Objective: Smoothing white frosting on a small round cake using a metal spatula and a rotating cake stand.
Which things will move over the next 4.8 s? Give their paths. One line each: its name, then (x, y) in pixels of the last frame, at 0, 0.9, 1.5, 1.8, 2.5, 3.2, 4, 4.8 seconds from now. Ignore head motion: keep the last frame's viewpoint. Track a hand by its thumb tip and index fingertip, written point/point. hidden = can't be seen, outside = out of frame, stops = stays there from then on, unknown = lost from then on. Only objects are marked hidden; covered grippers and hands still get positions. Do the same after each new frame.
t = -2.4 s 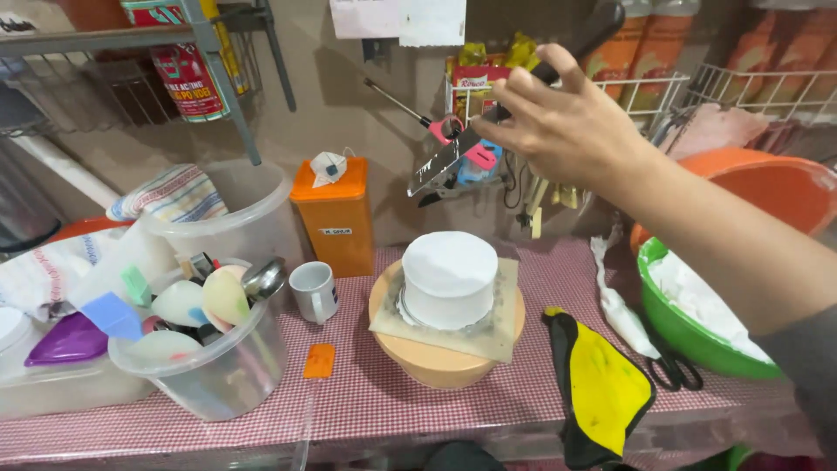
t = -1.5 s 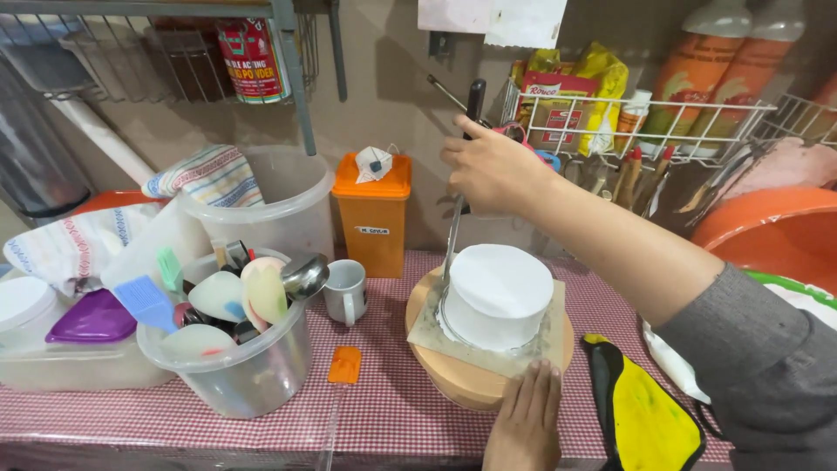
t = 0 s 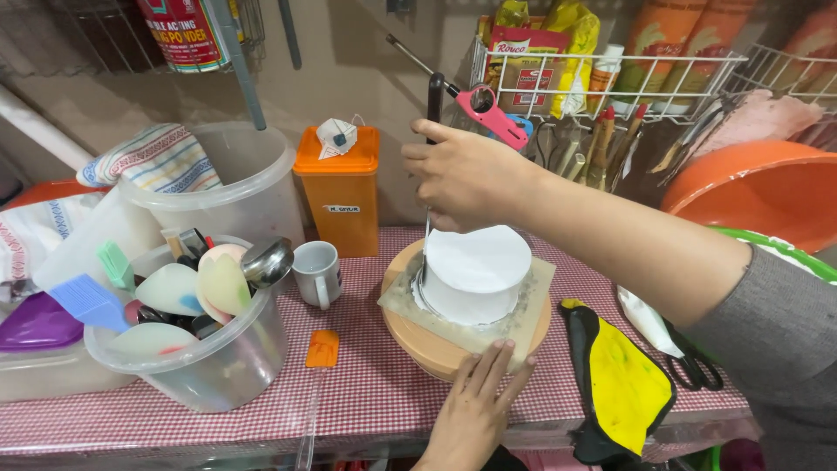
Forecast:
metal spatula with black handle: (430, 183) (431, 189) (434, 192) (434, 196) (435, 199) (435, 203) (429, 203) (429, 200)
left hand: (489, 404)/(532, 361) (463, 412)/(492, 369) (417, 403)/(444, 361) (393, 388)/(414, 349) (505, 425)/(529, 380) (438, 423)/(468, 380) (403, 385)/(415, 357) (408, 404)/(427, 366)
right hand: (427, 210)/(449, 200) (428, 229)/(450, 209) (431, 223)/(454, 221) (428, 235)/(454, 226) (429, 237)/(456, 229) (432, 237)/(455, 235) (422, 231)/(450, 233) (423, 239)/(449, 229)

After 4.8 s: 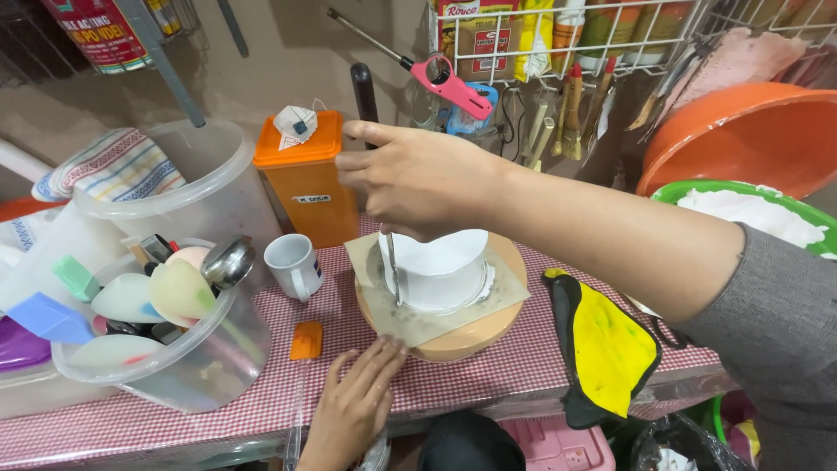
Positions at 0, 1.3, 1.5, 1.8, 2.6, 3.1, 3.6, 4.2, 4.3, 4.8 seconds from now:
metal spatula with black handle: (379, 186) (390, 180) (392, 181) (393, 181) (401, 183) (400, 187) (398, 187) (396, 193) (394, 194) (386, 193)
left hand: (391, 389)/(404, 351) (396, 377)/(413, 342) (367, 364)/(385, 331) (402, 355)/(414, 333) (413, 397)/(434, 358) (357, 358)/(367, 344) (523, 378)/(540, 338) (423, 401)/(444, 361) (405, 397)/(422, 357) (428, 383)/(436, 348)
right hand: (377, 226)/(405, 214) (392, 219)/(406, 210) (395, 226)/(406, 213) (393, 220)/(414, 209) (400, 226)/(423, 216) (400, 226)/(424, 220) (401, 225)/(418, 216) (397, 229)/(416, 222) (397, 229)/(416, 223) (391, 221)/(407, 221)

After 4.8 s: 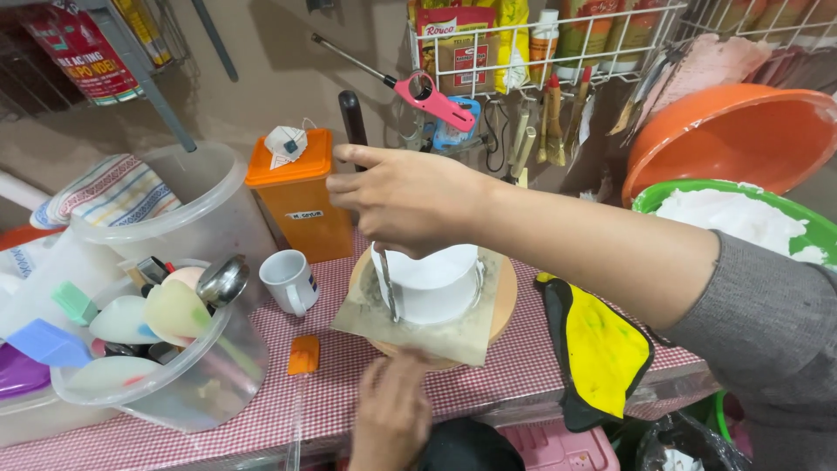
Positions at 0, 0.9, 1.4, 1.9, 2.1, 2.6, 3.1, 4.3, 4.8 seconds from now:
metal spatula with black handle: (371, 207) (377, 204) (378, 198) (387, 197) (388, 198) (390, 199) (391, 202) (382, 209) (380, 208)
left hand: (423, 390)/(429, 355) (381, 384)/(373, 338) (488, 408)/(479, 347) (407, 387)/(402, 343) (378, 364)/(372, 326) (482, 394)/(488, 352) (378, 388)/(391, 354) (383, 403)/(398, 362) (456, 410)/(470, 368)
right hand: (377, 233)/(393, 232) (378, 239)/(396, 230) (380, 235)/(398, 225) (385, 232)/(412, 226) (391, 230)/(417, 227) (393, 233)/(418, 226) (395, 238)/(408, 228) (390, 238)/(397, 239) (385, 239)/(398, 238)

